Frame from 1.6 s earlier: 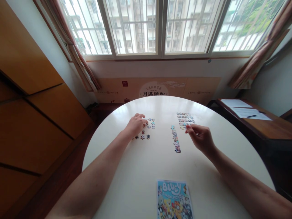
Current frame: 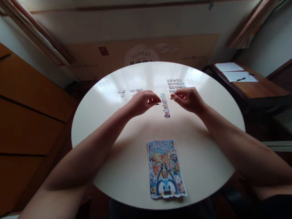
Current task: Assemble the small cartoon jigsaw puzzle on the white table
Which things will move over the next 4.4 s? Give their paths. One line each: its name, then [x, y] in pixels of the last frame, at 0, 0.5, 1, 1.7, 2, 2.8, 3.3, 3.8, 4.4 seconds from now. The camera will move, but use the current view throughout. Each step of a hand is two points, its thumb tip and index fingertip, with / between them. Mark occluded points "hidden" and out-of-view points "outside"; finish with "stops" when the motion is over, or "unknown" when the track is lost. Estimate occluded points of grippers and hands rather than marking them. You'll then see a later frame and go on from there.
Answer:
dark blue patterned puzzle piece: [157, 103] [164, 121] [165, 117] [163, 117] [165, 118] stops
left hand: [154, 101]/[157, 102] [162, 118]/[167, 118] [163, 116]/[166, 116] [162, 120]/[164, 117] [162, 119]/[164, 117] [163, 117]/[163, 117] [164, 117]/[163, 117] stops
right hand: [173, 98]/[173, 103] [171, 112]/[169, 112] [169, 115]/[167, 115] stops

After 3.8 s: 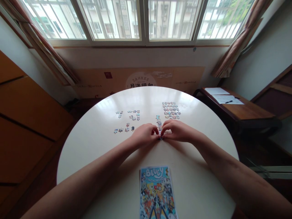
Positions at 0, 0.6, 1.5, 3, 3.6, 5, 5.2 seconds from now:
black puzzle piece: [133, 128] [133, 128] [133, 128] [145, 136] [147, 139] [155, 140] [155, 140]
left hand: [160, 137]/[158, 136] [160, 137]/[158, 136] [124, 109]/[120, 114] [141, 136]/[144, 135] [145, 140]/[146, 140] [154, 140]/[154, 140] [154, 140]/[154, 140]
right hand: [163, 138]/[162, 138] [163, 138]/[162, 138] [163, 138]/[162, 139] [161, 135]/[158, 136] [160, 141]/[158, 142] stops

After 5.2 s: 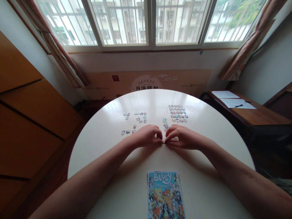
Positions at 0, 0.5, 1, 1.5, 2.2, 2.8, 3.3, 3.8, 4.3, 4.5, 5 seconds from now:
orange and navy puzzle piece: [138, 119] [138, 119] [138, 119] [136, 119] [133, 119] [142, 118] [152, 132] [155, 142] [156, 142] stops
left hand: [162, 143]/[161, 142] [149, 125]/[148, 126] [128, 115]/[130, 117] [137, 118]/[137, 117] [132, 121]/[134, 121] [144, 119]/[145, 118] [154, 133]/[153, 132] [156, 139]/[157, 138] [156, 140]/[157, 141] [156, 140]/[156, 141] [156, 137]/[153, 139]
right hand: [168, 144]/[165, 146] [168, 144]/[165, 145] [168, 136]/[165, 137] [168, 132]/[165, 135] [168, 133]/[165, 135] [167, 133]/[165, 135] [165, 138]/[162, 140] [163, 143]/[161, 145] [162, 143]/[160, 146] [162, 144]/[160, 146] [171, 137]/[165, 136]

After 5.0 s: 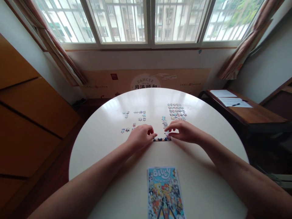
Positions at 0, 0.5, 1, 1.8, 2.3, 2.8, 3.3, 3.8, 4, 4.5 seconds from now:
left hand: [156, 135]/[152, 137] [159, 136]/[153, 138] [152, 121]/[144, 134] [112, 101]/[120, 108] [118, 104]/[119, 106] [118, 105]/[122, 109] [123, 110]/[129, 113] [124, 111]/[124, 115] [122, 110]/[123, 114] [128, 112]/[129, 114]
right hand: [170, 134]/[165, 133] [170, 136]/[168, 136] [171, 126]/[180, 134] [175, 118]/[177, 130] stops

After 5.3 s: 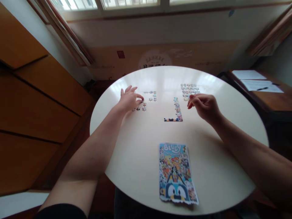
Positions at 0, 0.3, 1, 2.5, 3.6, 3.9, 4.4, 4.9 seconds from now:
light multicolored puzzle piece: [142, 100] [143, 101] [138, 97] hidden [160, 119] stops
left hand: [142, 102]/[143, 101] [142, 103]/[143, 101] [137, 98]/[139, 98] [152, 116]/[158, 116] [157, 122]/[159, 121] [158, 122]/[159, 121] [161, 121]/[161, 120] [162, 120]/[161, 121]
right hand: [190, 97]/[190, 111] [188, 98]/[189, 112] [185, 100]/[186, 113] [180, 104]/[182, 116] [179, 105]/[181, 117] [176, 112]/[175, 118] [171, 123]/[167, 123] [171, 123]/[167, 124]

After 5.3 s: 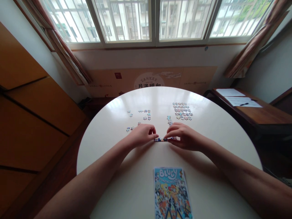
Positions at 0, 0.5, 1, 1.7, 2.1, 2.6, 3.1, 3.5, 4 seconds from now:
left hand: [159, 136]/[155, 137] [160, 139]/[154, 138] [157, 137]/[151, 137] [160, 140]/[152, 139] [145, 114]/[143, 125] [124, 109]/[127, 110] [125, 112]/[129, 111] [119, 109]/[124, 108] [119, 109]/[124, 107]
right hand: [168, 141]/[165, 142] [171, 137]/[168, 139] [176, 131]/[172, 132] [175, 135]/[173, 136] [175, 126]/[173, 127] [176, 124]/[174, 125] stops

